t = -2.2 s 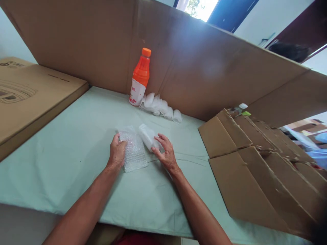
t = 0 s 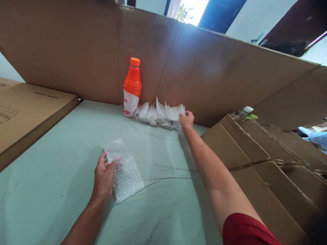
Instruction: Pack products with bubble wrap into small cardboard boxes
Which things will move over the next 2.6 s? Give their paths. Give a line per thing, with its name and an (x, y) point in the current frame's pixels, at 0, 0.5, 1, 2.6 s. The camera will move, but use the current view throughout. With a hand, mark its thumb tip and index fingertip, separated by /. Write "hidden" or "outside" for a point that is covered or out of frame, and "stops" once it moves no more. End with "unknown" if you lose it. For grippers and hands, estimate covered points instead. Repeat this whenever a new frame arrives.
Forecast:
bubble wrap sheet: (124, 170) (129, 168) (143, 119) (158, 110)
small cardboard box with red and white packets: (266, 201) (266, 201) (266, 201) outside
left hand: (119, 161)/(112, 150) (123, 161)/(117, 148) (115, 157)/(111, 144) (121, 183)/(121, 168)

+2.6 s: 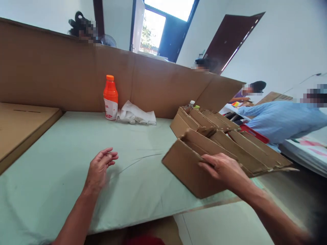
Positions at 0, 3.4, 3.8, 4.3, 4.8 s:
bubble wrap sheet: (134, 112) (134, 112) (134, 112) (134, 112) (147, 120)
small cardboard box with red and white packets: (197, 163) (112, 136) (100, 133) (99, 135) (103, 135)
left hand: (114, 154)/(112, 150) (100, 155)/(93, 155) (97, 152)/(86, 149) (97, 150)/(86, 146) (98, 149)/(87, 146)
right hand: (199, 162)/(202, 166) (133, 149)/(132, 141) (132, 153)/(129, 140) (146, 128)/(143, 126) (155, 130)/(154, 129)

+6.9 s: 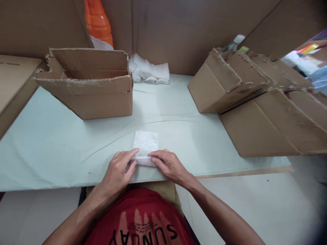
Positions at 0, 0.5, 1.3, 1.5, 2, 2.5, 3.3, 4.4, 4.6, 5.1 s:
bubble wrap sheet: (146, 148) (144, 148) (144, 162) (143, 164) (95, 39) (97, 76) (124, 100) hidden hidden hidden
small cardboard box with red and white packets: (92, 85) (92, 85) (92, 85) (92, 85) (89, 80) (76, 72) (123, 105) hidden hidden (27, 46)
left hand: (134, 159)/(139, 150) (137, 162)/(141, 150) (135, 162)/(141, 144) (136, 161)/(144, 145) (72, 101)/(77, 85) (61, 100)/(22, 65) (108, 146)/(92, 125) unknown
right hand: (153, 157)/(148, 156) (153, 160)/(148, 156) (152, 161)/(149, 158) (154, 159)/(150, 159) (115, 49)/(120, 56) (114, 66)/(113, 69) (149, 107)/(149, 101) (91, 117)/(83, 104) (91, 116)/(83, 106) (90, 116)/(82, 108)

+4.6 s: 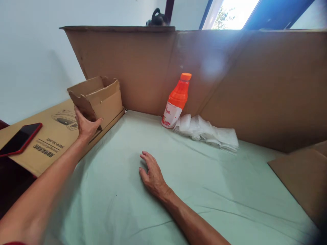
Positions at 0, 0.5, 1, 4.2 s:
curled bubble wrap strip: (224, 137) (224, 137) (224, 137) (264, 211)
small cardboard box with red snack packets: (304, 180) (304, 180) (304, 180) (175, 157)
right hand: (142, 169)/(140, 156) (142, 168)/(138, 157) (145, 180)/(145, 165) outside

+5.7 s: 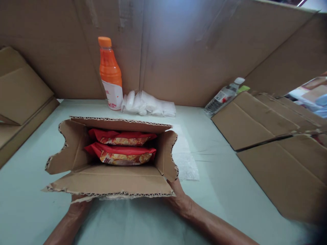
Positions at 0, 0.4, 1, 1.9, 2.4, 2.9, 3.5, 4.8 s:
curled bubble wrap strip: (185, 155) (185, 155) (181, 154) (181, 177) (180, 202) (176, 194) (174, 209) (174, 214)

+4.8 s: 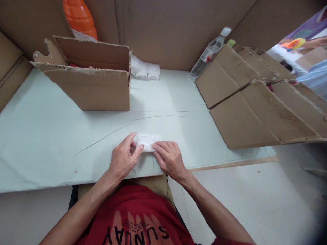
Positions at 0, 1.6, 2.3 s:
curled bubble wrap strip: (148, 142) (122, 71) hidden
small cardboard box with red snack packets: (89, 75) (84, 106) (84, 113)
left hand: (140, 145)/(137, 135) (70, 134)/(82, 123) (67, 147)/(82, 138)
right hand: (156, 151)/(151, 147) (129, 68)/(128, 71) (114, 94)/(120, 99)

